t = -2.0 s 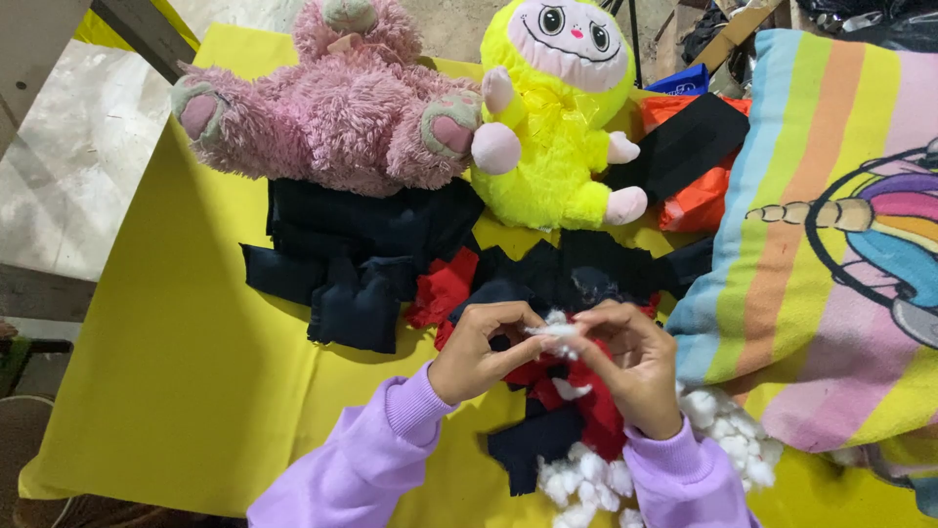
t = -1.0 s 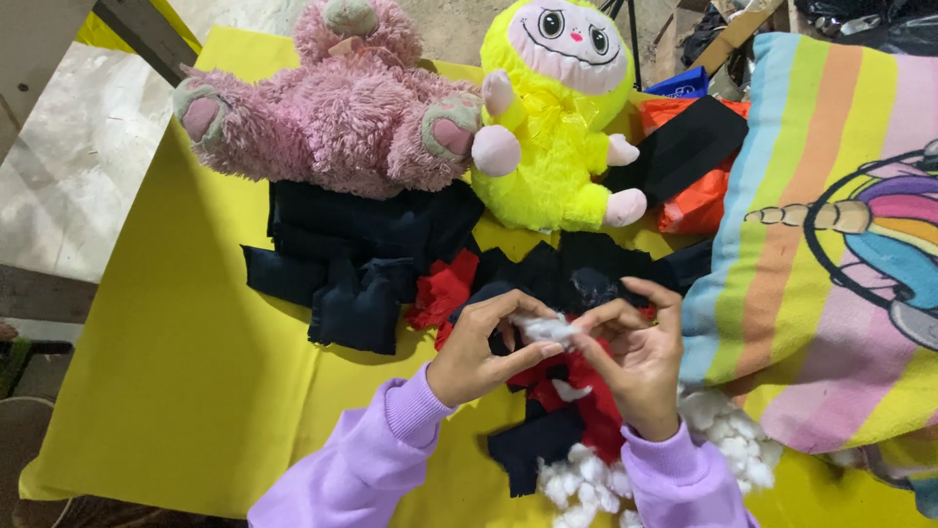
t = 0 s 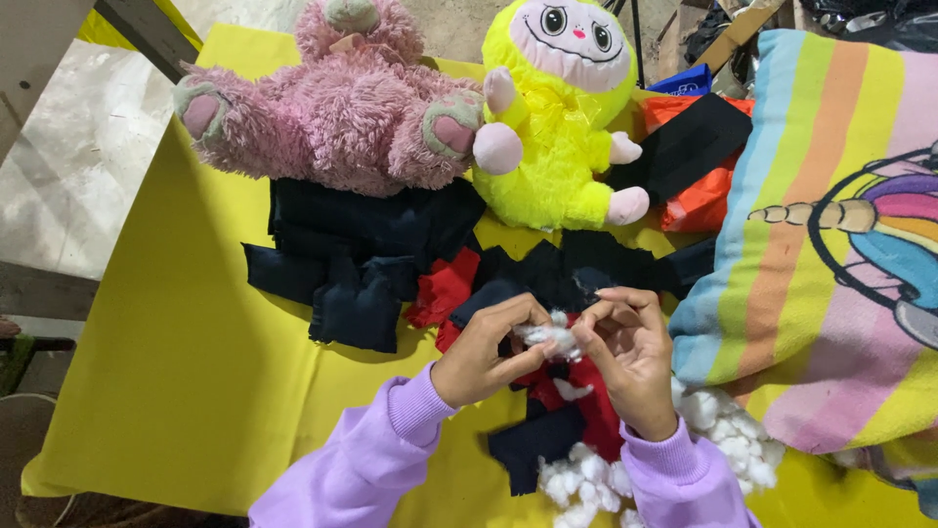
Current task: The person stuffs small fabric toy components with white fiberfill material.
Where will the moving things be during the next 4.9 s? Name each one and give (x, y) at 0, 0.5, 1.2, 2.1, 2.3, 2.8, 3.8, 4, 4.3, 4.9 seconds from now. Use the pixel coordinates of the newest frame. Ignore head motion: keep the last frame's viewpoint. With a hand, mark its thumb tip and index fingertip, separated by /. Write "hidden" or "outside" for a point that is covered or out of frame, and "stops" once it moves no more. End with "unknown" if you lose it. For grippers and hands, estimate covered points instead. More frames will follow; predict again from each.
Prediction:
small dark navy fabric pouch: (492, 298) (492, 298) (504, 311) (521, 309) (528, 309) (526, 309) (532, 312) (534, 317) (542, 346) (539, 372)
left hand: (555, 346)/(548, 340) (546, 335)/(546, 332) (538, 313)/(529, 305) (525, 303)/(532, 278) (541, 317)/(537, 279) (547, 324)/(534, 276) (551, 322)/(543, 283) (552, 325)/(549, 291) (568, 359)/(566, 325) (562, 391)/(549, 357)
right hand: (581, 329)/(603, 289) (574, 334)/(585, 306) (580, 327)/(582, 322) (565, 329)/(568, 335) (546, 343)/(548, 345) (548, 340)/(551, 339) (530, 352)/(569, 301) (539, 358)/(571, 290) (532, 356)/(547, 293) (536, 389)/(529, 314)

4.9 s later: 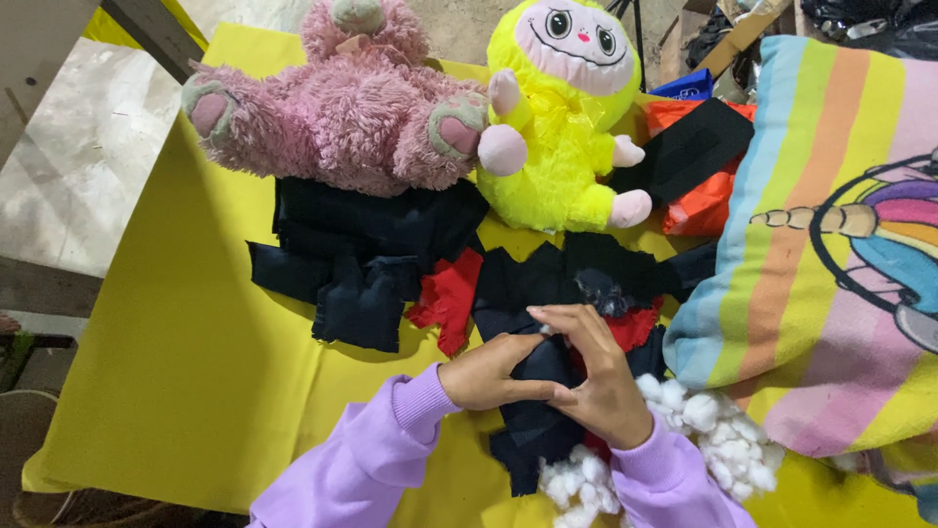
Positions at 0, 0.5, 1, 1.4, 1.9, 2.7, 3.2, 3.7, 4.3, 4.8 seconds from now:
small dark navy fabric pouch: (541, 374) (540, 379) (540, 383) (538, 390) (532, 392) (533, 333) (522, 310) (515, 312) stops
left hand: (564, 394)/(550, 360) (564, 384)/(576, 332) (560, 389)/(569, 339) (563, 408)/(571, 336) (550, 423)/(536, 382) (547, 347)/(551, 332) (532, 302)/(527, 292) (526, 295)/(521, 306) (522, 294)/(519, 295) (506, 289)/(509, 307)
right hand: (539, 391)/(532, 316) (511, 410)/(515, 334) (535, 400)/(515, 330) (546, 408)/(515, 335) (519, 393)/(524, 343) (552, 349)/(562, 315) (511, 367)/(527, 351) (505, 371)/(517, 349) (507, 368)/(515, 325) (505, 367)/(517, 313)

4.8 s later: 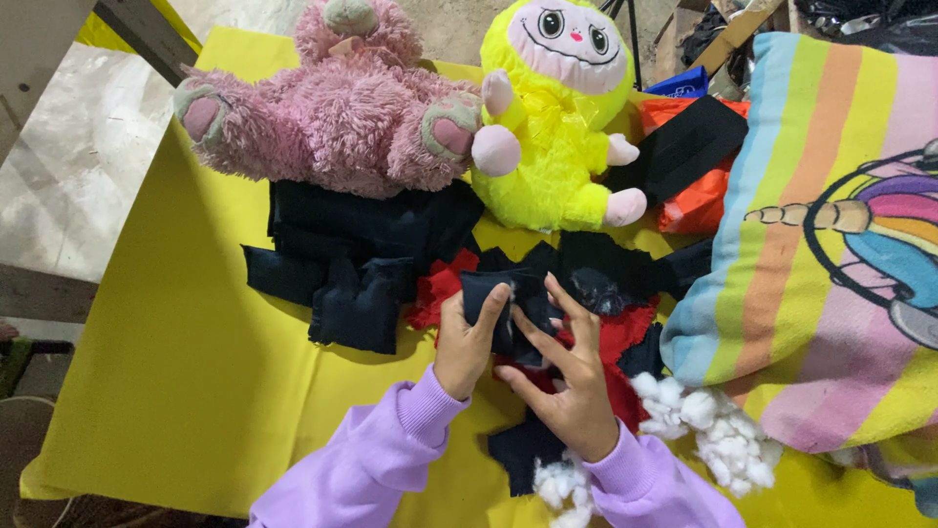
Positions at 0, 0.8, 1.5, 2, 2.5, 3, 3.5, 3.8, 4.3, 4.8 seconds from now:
small dark navy fabric pouch: (509, 309) (520, 322) (509, 313) (502, 308) (531, 306) (527, 310) (522, 314) (545, 313) (565, 340) (560, 335)
left hand: (501, 288)/(505, 306) (525, 299)/(539, 299) (518, 293)/(525, 307) (509, 291)/(519, 302) (544, 321)/(536, 298) (543, 322)/(528, 318) (548, 316)/(567, 313) (552, 321)/(565, 280) (544, 316)/(546, 306) (531, 305)/(527, 305)
right hand: (501, 365)/(512, 312) (491, 385)/(512, 306) (487, 395)/(503, 321) (495, 380)/(500, 341) (549, 336)/(548, 328) (555, 338)/(570, 349) (530, 356)/(535, 355) (575, 330)/(555, 323) (586, 320)/(583, 323) (594, 303)/(575, 301)

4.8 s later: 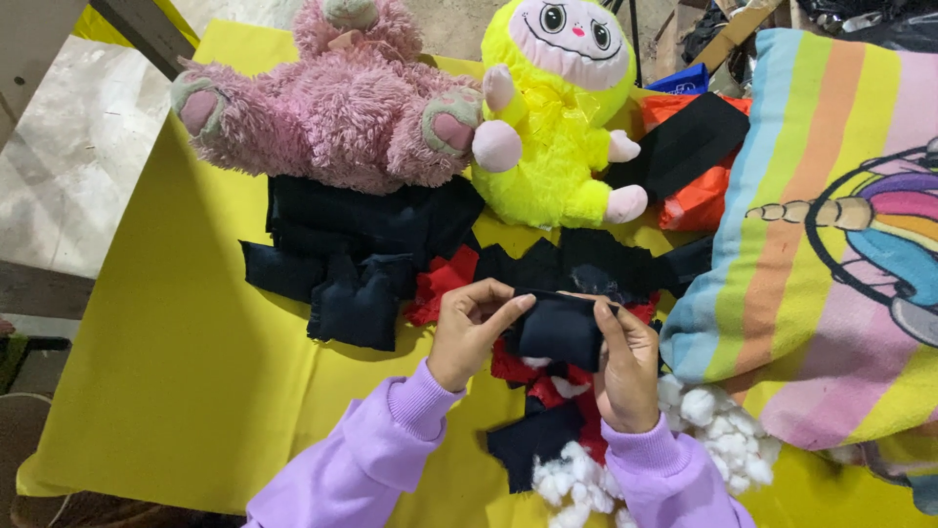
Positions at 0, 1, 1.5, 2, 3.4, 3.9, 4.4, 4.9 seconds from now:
small dark navy fabric pouch: (558, 330) (542, 300) (521, 312) (487, 295) stops
white fiberfill tuft: (536, 361) (536, 361) (536, 361) (538, 350) (553, 321) (545, 305) stops
left hand: (530, 301)/(526, 300) (541, 319)/(538, 298) (535, 292)/(526, 283) (501, 285)/(477, 230) (545, 326)/(544, 322) (537, 310)/(538, 305) (530, 311)/(525, 286) (528, 306)/(527, 287)
right hand: (593, 299)/(574, 296) (578, 313)/(589, 296) (567, 313)/(571, 292) (527, 361)/(540, 332) (578, 318)/(583, 312) (605, 294)/(612, 288) (547, 329)/(556, 329) (642, 289)/(693, 248)

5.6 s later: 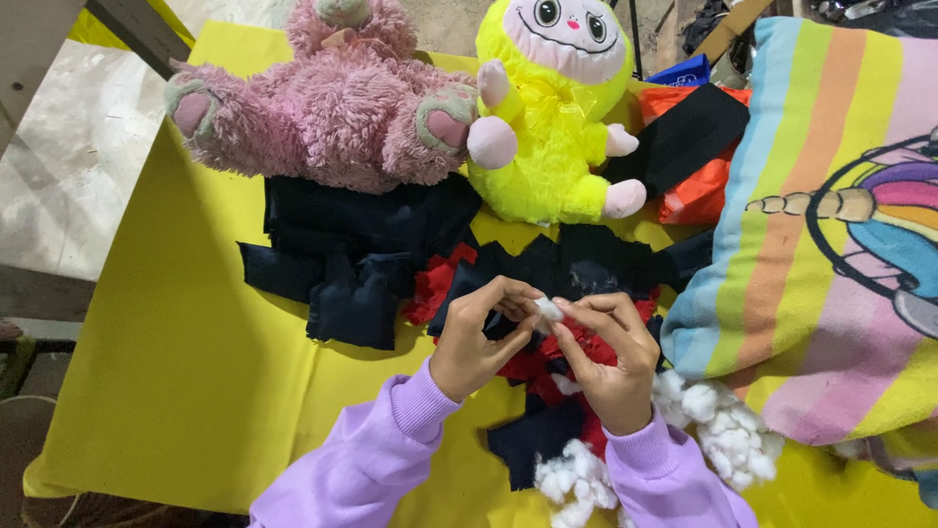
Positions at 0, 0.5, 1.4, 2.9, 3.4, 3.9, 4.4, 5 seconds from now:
white fiberfill tuft: (545, 311) (542, 310) (558, 307) (577, 313) (566, 326) (562, 326) (551, 312) (556, 313)
left hand: (536, 319)/(541, 296) (534, 314)/(541, 308) (536, 316)/(533, 313) (545, 339)/(535, 334) (547, 330)/(540, 331) (549, 336)/(539, 331) (532, 323)/(531, 307) (548, 328)/(549, 335)
right hand: (554, 320)/(558, 304) (588, 304)/(590, 303) (583, 308)/(581, 300) (594, 310)/(602, 299) (575, 313)/(594, 305) (581, 314)/(610, 299) (578, 317)/(588, 304) (581, 313)/(583, 304)

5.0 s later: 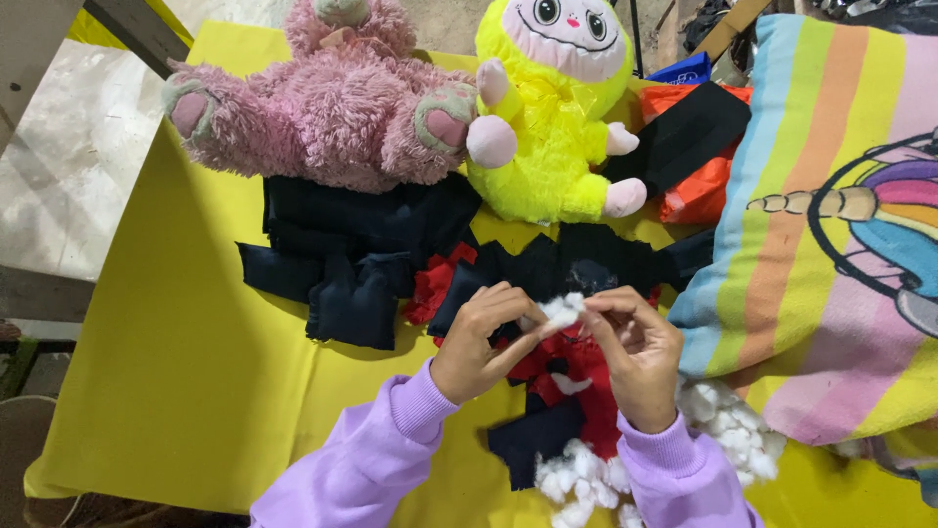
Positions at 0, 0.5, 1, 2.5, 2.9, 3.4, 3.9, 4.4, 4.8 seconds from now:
small dark navy fabric pouch: (473, 296) (473, 296) (473, 296) (474, 293) (507, 315) (519, 325) stops
white fiberfill tuft: (557, 312) (552, 315) (558, 324) (575, 317) (560, 341) (544, 341) (536, 320) (537, 319) (538, 328)
left hand: (549, 327)/(550, 334) (549, 329)/(541, 331) (547, 331)/(541, 333) (490, 290)/(461, 251) (532, 316)/(510, 290) (541, 320)/(538, 300) (514, 286)/(527, 280) (534, 306)/(526, 288) (539, 312)/(536, 301)
right hand: (582, 312)/(584, 303) (572, 323)/(576, 305) (586, 315)/(592, 311) (579, 314)/(580, 305) (572, 342)/(575, 334) (543, 332)/(550, 332) (538, 333)/(543, 324) (549, 329)/(538, 315) (535, 332)/(528, 325)

